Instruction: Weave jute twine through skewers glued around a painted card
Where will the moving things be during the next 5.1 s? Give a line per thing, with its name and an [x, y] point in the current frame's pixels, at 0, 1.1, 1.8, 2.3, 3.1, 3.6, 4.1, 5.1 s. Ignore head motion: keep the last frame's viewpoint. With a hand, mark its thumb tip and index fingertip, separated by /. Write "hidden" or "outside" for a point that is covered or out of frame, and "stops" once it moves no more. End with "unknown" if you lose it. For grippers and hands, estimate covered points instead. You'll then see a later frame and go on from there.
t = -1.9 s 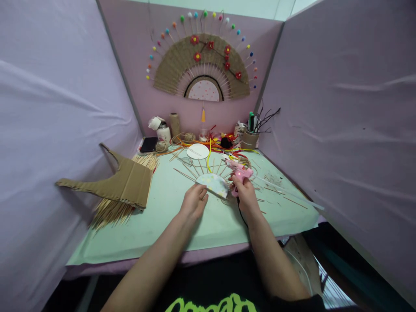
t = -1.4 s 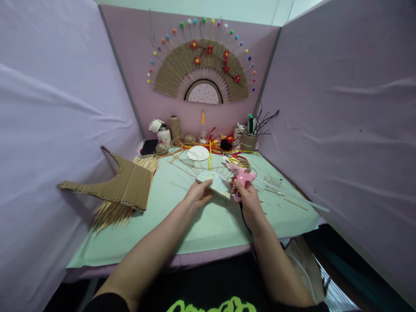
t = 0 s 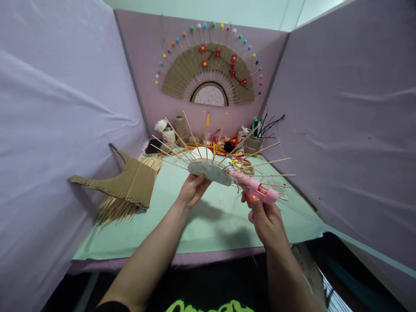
painted semicircle card with skewers: [210, 172] [210, 172] [210, 172] [209, 171] [208, 170] [206, 169] [205, 168] [199, 164]
left hand: [205, 173]/[203, 166] [205, 173]/[203, 165] [205, 173]/[203, 166] [204, 173]/[202, 165] [203, 171]/[201, 164] [201, 171]/[199, 165] [201, 170]/[199, 163] [194, 167]/[191, 162]

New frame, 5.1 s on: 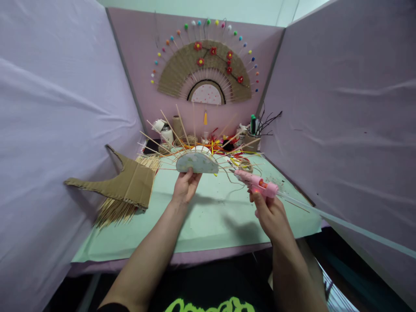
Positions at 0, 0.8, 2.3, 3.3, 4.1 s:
jute twine strand: [229, 177] [229, 177] [219, 160] [219, 162] [219, 164]

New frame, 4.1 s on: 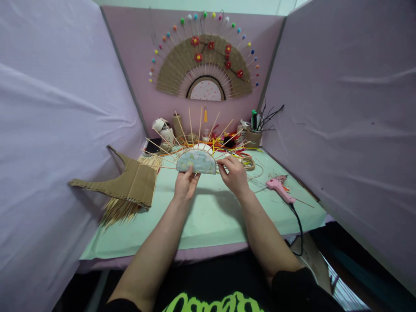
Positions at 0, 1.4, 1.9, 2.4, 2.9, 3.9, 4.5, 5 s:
jute twine strand: [220, 161] [222, 164] [220, 162] [221, 162] [224, 167] [213, 179] [208, 182] [222, 183]
left hand: [193, 164]/[188, 158] [192, 163]/[186, 157] [199, 167]/[193, 159] [201, 167]/[196, 160] [189, 162]/[185, 156] [188, 162]/[186, 156] [193, 166]/[190, 158] [194, 167]/[197, 163]
right hand: [220, 164]/[216, 163] [222, 168]/[221, 158] [216, 172]/[218, 156] [218, 171]/[218, 156] [226, 168]/[228, 164] [214, 189]/[210, 188] [207, 201]/[204, 188] [233, 188]/[226, 178]

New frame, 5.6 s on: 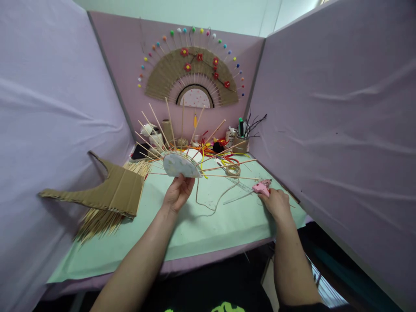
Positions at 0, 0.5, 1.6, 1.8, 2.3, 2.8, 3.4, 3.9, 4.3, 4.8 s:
pink hot glue gun: [263, 189] [277, 174] [228, 197] stops
right hand: [260, 193]/[269, 192] [275, 179]/[271, 181] [232, 210]/[226, 219] [232, 210]/[225, 218] [232, 210]/[221, 206] [231, 209]/[222, 209] stops

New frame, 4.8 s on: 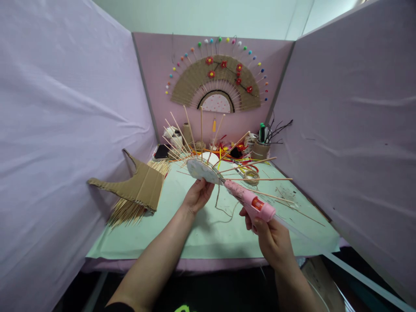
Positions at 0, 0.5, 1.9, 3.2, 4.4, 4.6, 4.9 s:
pink hot glue gun: [252, 202] [250, 202] [249, 202] [250, 203] [288, 199] [282, 203] [285, 206]
right hand: [253, 215]/[243, 216] [254, 214]/[244, 216] [253, 216]/[243, 216] [253, 215]/[244, 217] [282, 200]/[289, 196] [282, 205]/[288, 203] [251, 200]/[255, 192]

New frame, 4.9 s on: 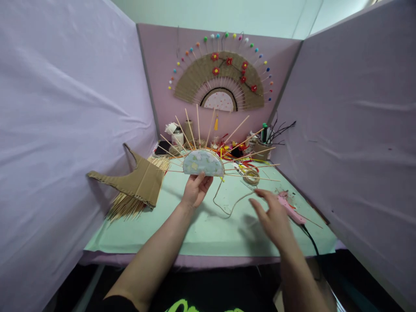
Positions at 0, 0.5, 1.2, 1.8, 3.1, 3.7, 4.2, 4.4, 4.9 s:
painted semicircle card with skewers: [203, 163] [203, 163] [204, 163] [204, 163] [208, 165] [208, 165] [207, 165] [207, 164] [211, 167]
jute twine strand: [224, 210] [228, 180] stops
right hand: [253, 199]/[256, 191] [229, 187]/[228, 178] [228, 188]/[224, 181] [229, 189]/[224, 182] [227, 188]/[229, 177] [228, 189]/[229, 179] [228, 190]/[229, 182] [229, 188]/[229, 187] [229, 184]/[229, 186]

